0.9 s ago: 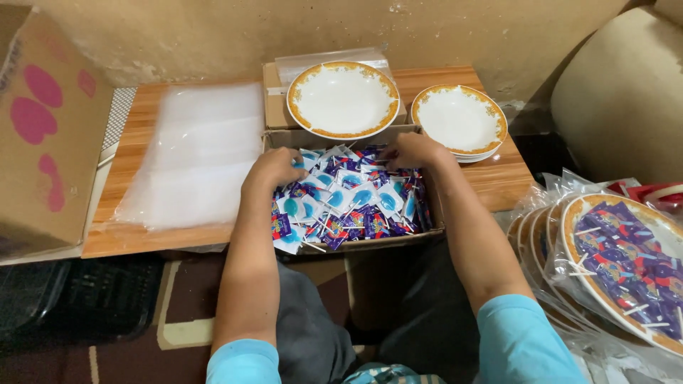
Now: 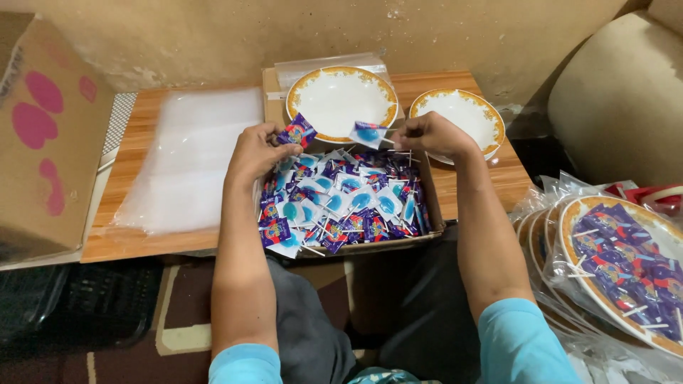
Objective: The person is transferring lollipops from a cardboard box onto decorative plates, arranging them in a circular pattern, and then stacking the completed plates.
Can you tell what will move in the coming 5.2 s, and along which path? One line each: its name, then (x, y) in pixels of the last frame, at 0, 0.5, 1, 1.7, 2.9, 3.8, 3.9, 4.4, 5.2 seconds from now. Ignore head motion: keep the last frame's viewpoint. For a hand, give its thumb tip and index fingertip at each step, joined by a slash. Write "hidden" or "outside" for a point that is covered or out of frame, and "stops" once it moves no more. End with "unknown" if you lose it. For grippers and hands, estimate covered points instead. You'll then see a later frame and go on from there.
purple-wrapped lollipop: (297, 132) (313, 120) (321, 128) (336, 102) stops
purple-wrapped lollipop: (368, 133) (372, 101) (368, 123) (356, 101) stops
purple-wrapped lollipop: hidden hidden hidden hidden hidden (300, 177) (304, 166) (309, 109) (325, 103)
purple-wrapped lollipop: hidden hidden hidden hidden hidden hidden (393, 151) (378, 111) (379, 94)
left hand: (302, 151)/(292, 140) (302, 134)/(297, 123) (313, 129)/(310, 131) (306, 118)/(311, 114) (301, 160)/(305, 151) (297, 189)/(298, 178) (298, 181)/(295, 170) (301, 134)/(301, 135) (325, 120)/(327, 117)
right hand: (398, 146)/(394, 143) (393, 124)/(390, 116) (381, 122)/(385, 121) (381, 111)/(379, 112) (387, 163)/(391, 158) (400, 150)/(404, 145) (399, 153)/(403, 150) (399, 119)/(406, 120) (392, 108)/(397, 108)

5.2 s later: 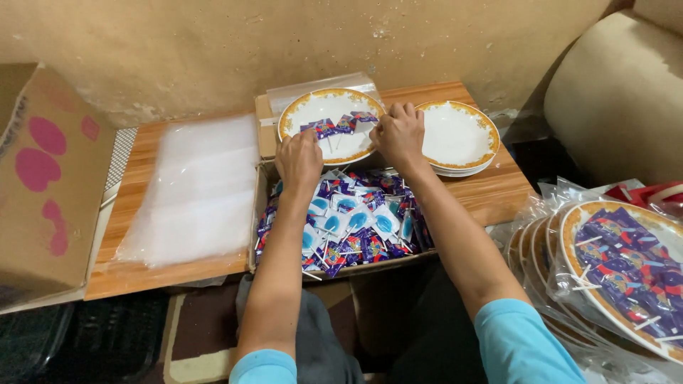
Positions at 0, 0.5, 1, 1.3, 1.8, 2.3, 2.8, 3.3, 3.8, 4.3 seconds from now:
purple-wrapped lollipop: (364, 117) (351, 126) stops
purple-wrapped lollipop: hidden hidden hidden hidden (289, 194) (285, 168) (311, 141) (317, 148) (319, 147) (313, 143)
purple-wrapped lollipop: hidden hidden hidden hidden (373, 175) (359, 158) (349, 133) (355, 127) (351, 115) (350, 117)
left hand: (312, 147)/(313, 144) (282, 143)/(285, 139) (292, 194)/(295, 192) (297, 200)/(300, 197) (291, 177)/(295, 172) (252, 173)/(259, 174) (293, 158)/(296, 157) (300, 161)/(304, 157) (301, 160)/(306, 156) (295, 160)/(301, 154)
right hand: (378, 130)/(383, 130) (386, 124)/(395, 135) (386, 189)/(386, 185) (386, 203)/(381, 195) (386, 185)/(387, 179) (378, 164)/(377, 161) (370, 137)/(371, 137) (365, 134)/(368, 133) (370, 125)/(372, 126) (363, 131)/(367, 134)

